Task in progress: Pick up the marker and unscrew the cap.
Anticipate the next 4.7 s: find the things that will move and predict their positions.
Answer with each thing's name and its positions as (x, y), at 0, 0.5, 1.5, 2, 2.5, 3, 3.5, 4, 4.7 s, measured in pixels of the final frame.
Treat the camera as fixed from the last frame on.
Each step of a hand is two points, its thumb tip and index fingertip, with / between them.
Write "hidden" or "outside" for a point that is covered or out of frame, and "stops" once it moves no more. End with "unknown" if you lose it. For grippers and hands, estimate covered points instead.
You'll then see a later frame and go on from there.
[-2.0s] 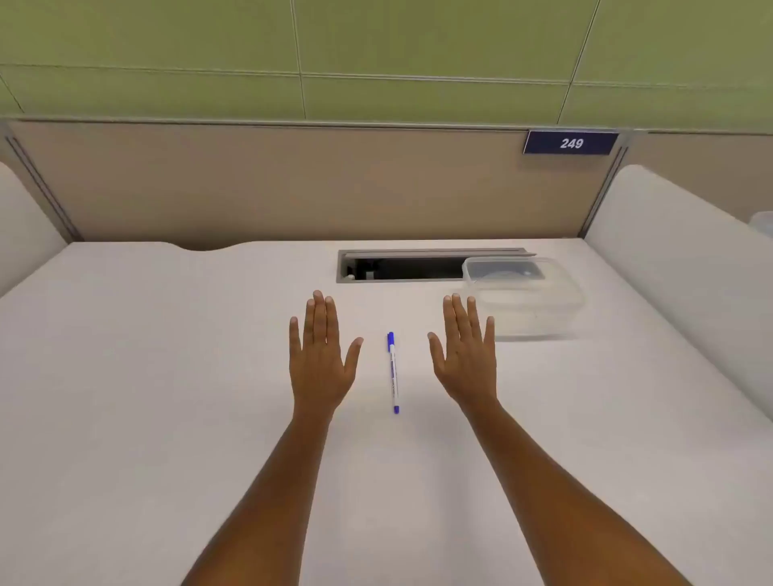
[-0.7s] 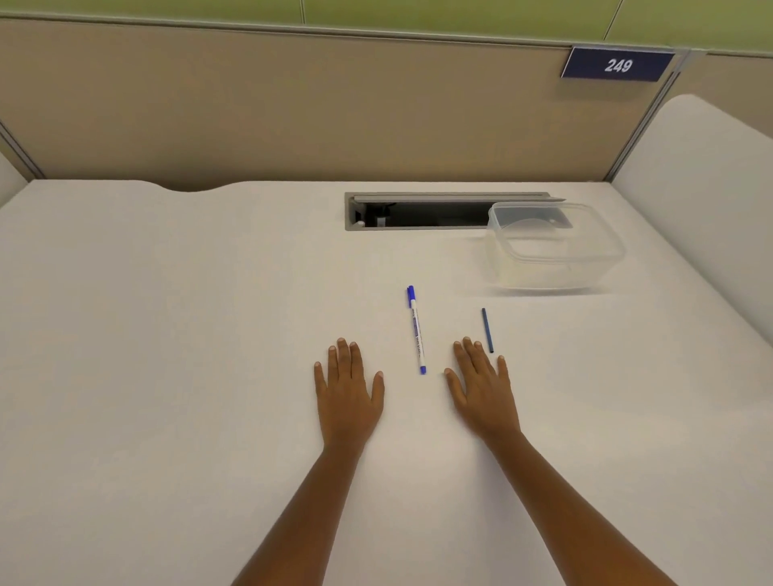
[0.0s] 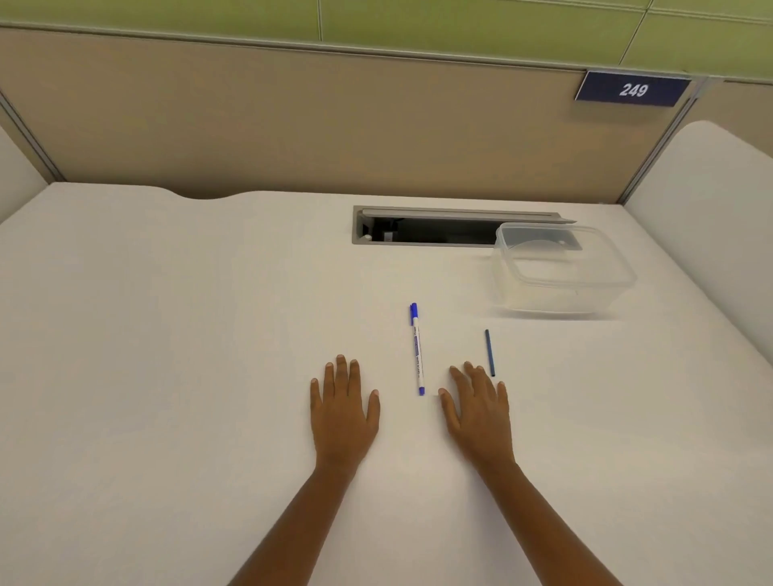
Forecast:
white marker with blue lid: (417, 347) (418, 344) (393, 366) (392, 361) (383, 358) (380, 351) (382, 349) (408, 327) (389, 343)
small blue screw end cap: (422, 390) (427, 386) (456, 358) (458, 363) (452, 360) (447, 357) hidden hidden (453, 351)
left hand: (368, 378)/(355, 390) (370, 378)/(354, 389) (426, 367)/(434, 359) (424, 359)/(428, 367) (413, 361)/(416, 369) (415, 349)/(414, 357) (414, 348)/(415, 358) (397, 332)/(358, 303) (381, 336)/(387, 331)
right hand: (446, 381)/(450, 384) (417, 399)/(434, 398) (457, 362)/(449, 351) (460, 362)/(456, 368) (451, 373)/(446, 391) (451, 359)/(443, 358) (449, 360)/(453, 383) (464, 348)/(463, 371) (458, 353)/(449, 347)

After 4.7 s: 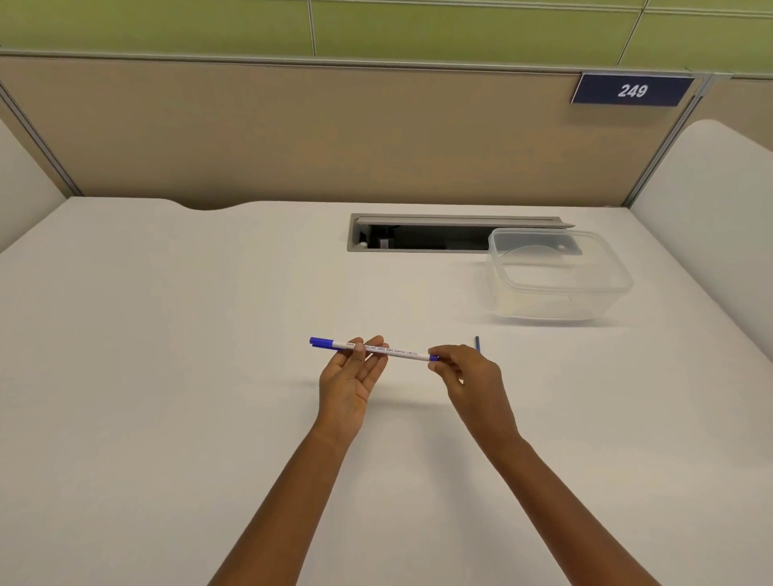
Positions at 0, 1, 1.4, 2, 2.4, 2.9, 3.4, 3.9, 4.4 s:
right hand: (438, 360)/(429, 354) (430, 355)/(419, 378) (428, 351)/(428, 366) (436, 341)/(430, 362) (427, 349)/(427, 366) (430, 335)/(433, 375) (432, 349)/(431, 366) (428, 351)/(440, 373) (432, 356)/(425, 347)

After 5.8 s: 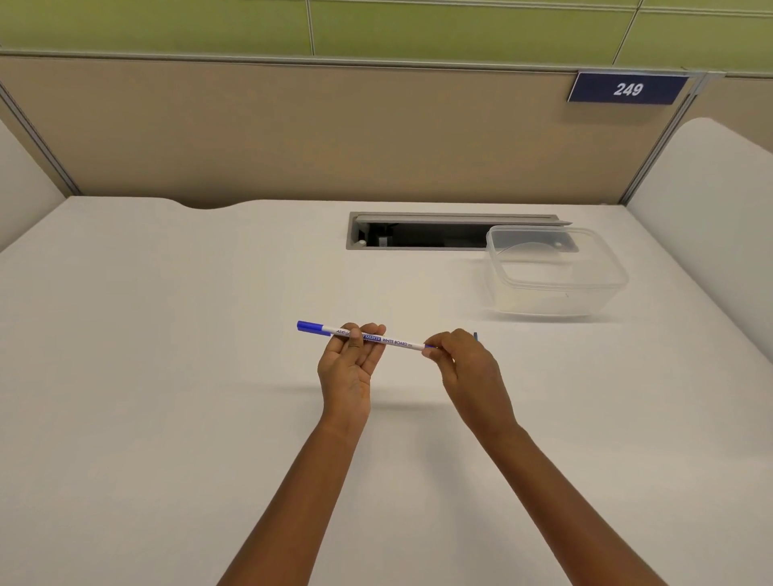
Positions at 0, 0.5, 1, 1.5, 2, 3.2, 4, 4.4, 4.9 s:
small blue screw end cap: (429, 347) (435, 354) (435, 352) (435, 350) (434, 348) (438, 353) stops
right hand: (431, 345)/(425, 349) (433, 350)/(440, 363) (432, 341)/(433, 357) (433, 340)/(447, 364) (431, 347)/(432, 356) (438, 350)/(436, 359) (451, 339)/(436, 369) (440, 357)/(437, 364) (440, 343)/(449, 368)

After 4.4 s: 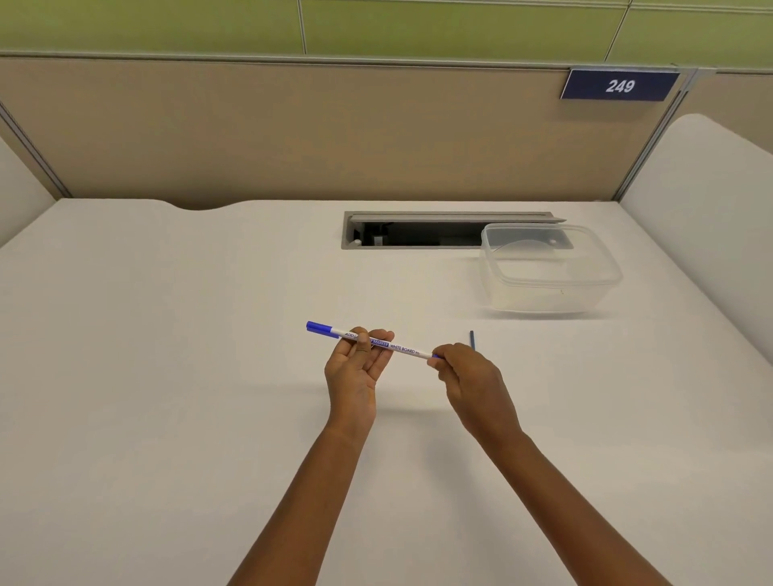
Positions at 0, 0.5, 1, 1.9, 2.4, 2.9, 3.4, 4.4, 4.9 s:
white marker with blue lid: (370, 342) (369, 340) (368, 346) (364, 342) (353, 346) stops
small blue screw end cap: (438, 355) (437, 354) (436, 360) (433, 350) (423, 343) (423, 346) (422, 349) stops
left hand: (365, 332)/(370, 328) (366, 330)/(371, 328) (364, 337)/(368, 332) (359, 336)/(364, 327) (388, 336)/(393, 333) (385, 336)/(391, 334) stops
right hand: (437, 356)/(434, 363) (436, 343)/(446, 367) (439, 359)/(432, 362) (432, 352)/(428, 347) (426, 338)/(419, 346) (423, 338)/(422, 361) (426, 336)/(416, 356) (420, 342)/(430, 366) (420, 349)/(416, 352)

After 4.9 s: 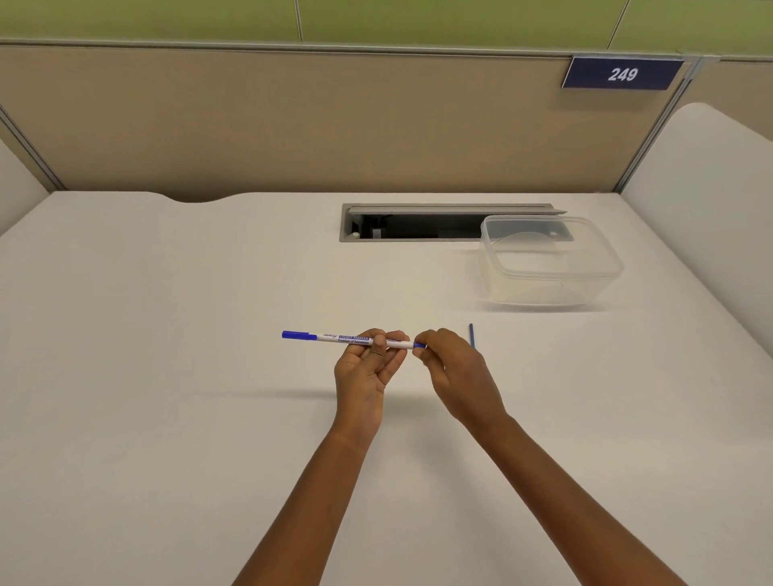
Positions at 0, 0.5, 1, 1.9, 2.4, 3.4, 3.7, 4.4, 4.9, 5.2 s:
right hand: (419, 343)/(415, 346) (429, 325)/(429, 365) (426, 343)/(415, 340) (425, 337)/(416, 345) (417, 339)/(413, 344) (423, 343)/(418, 351) (435, 323)/(435, 368) (432, 329)/(428, 366) (427, 347)/(420, 351) (443, 326)/(441, 366)

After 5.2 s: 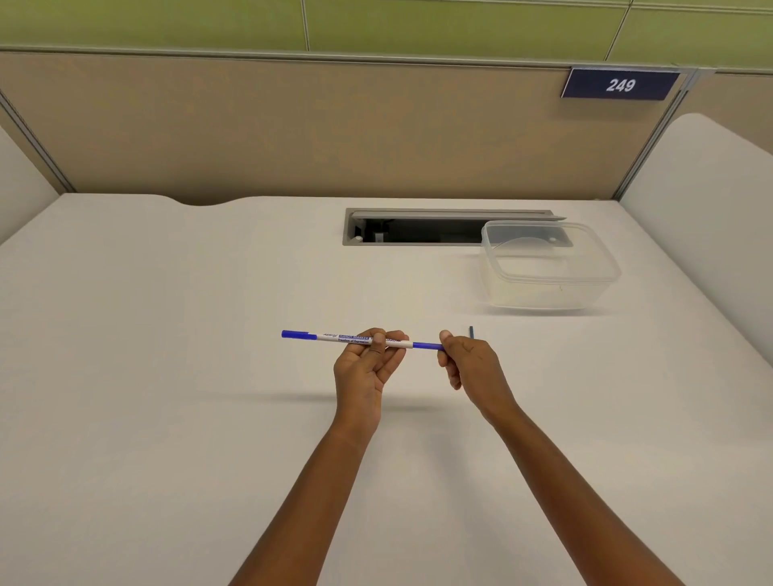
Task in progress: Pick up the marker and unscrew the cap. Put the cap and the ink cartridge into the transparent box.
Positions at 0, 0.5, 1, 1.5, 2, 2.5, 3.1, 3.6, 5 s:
white marker with blue lid: (348, 340) (341, 349) (341, 352) (356, 354) (415, 360) (441, 332) (418, 320) (417, 322) (414, 358)
small blue screw end cap: (430, 346) (428, 350) (444, 352) (443, 348) (443, 348) hidden hidden hidden hidden
left hand: (382, 332)/(389, 331) (374, 341)/(381, 339) (372, 344)/(379, 343) (384, 353)/(393, 350) (410, 359)/(430, 383) (350, 366)/(350, 354) (360, 371)/(349, 356) (359, 363)/(348, 340) (358, 368)/(348, 352)
right hand: (443, 327)/(441, 365) (442, 338)/(440, 369) (452, 355)/(454, 363) (437, 348)/(447, 358) (403, 354)/(406, 369) (431, 333)/(427, 338) (410, 320)/(411, 322) (408, 320)/(410, 321) (407, 344)/(416, 329)

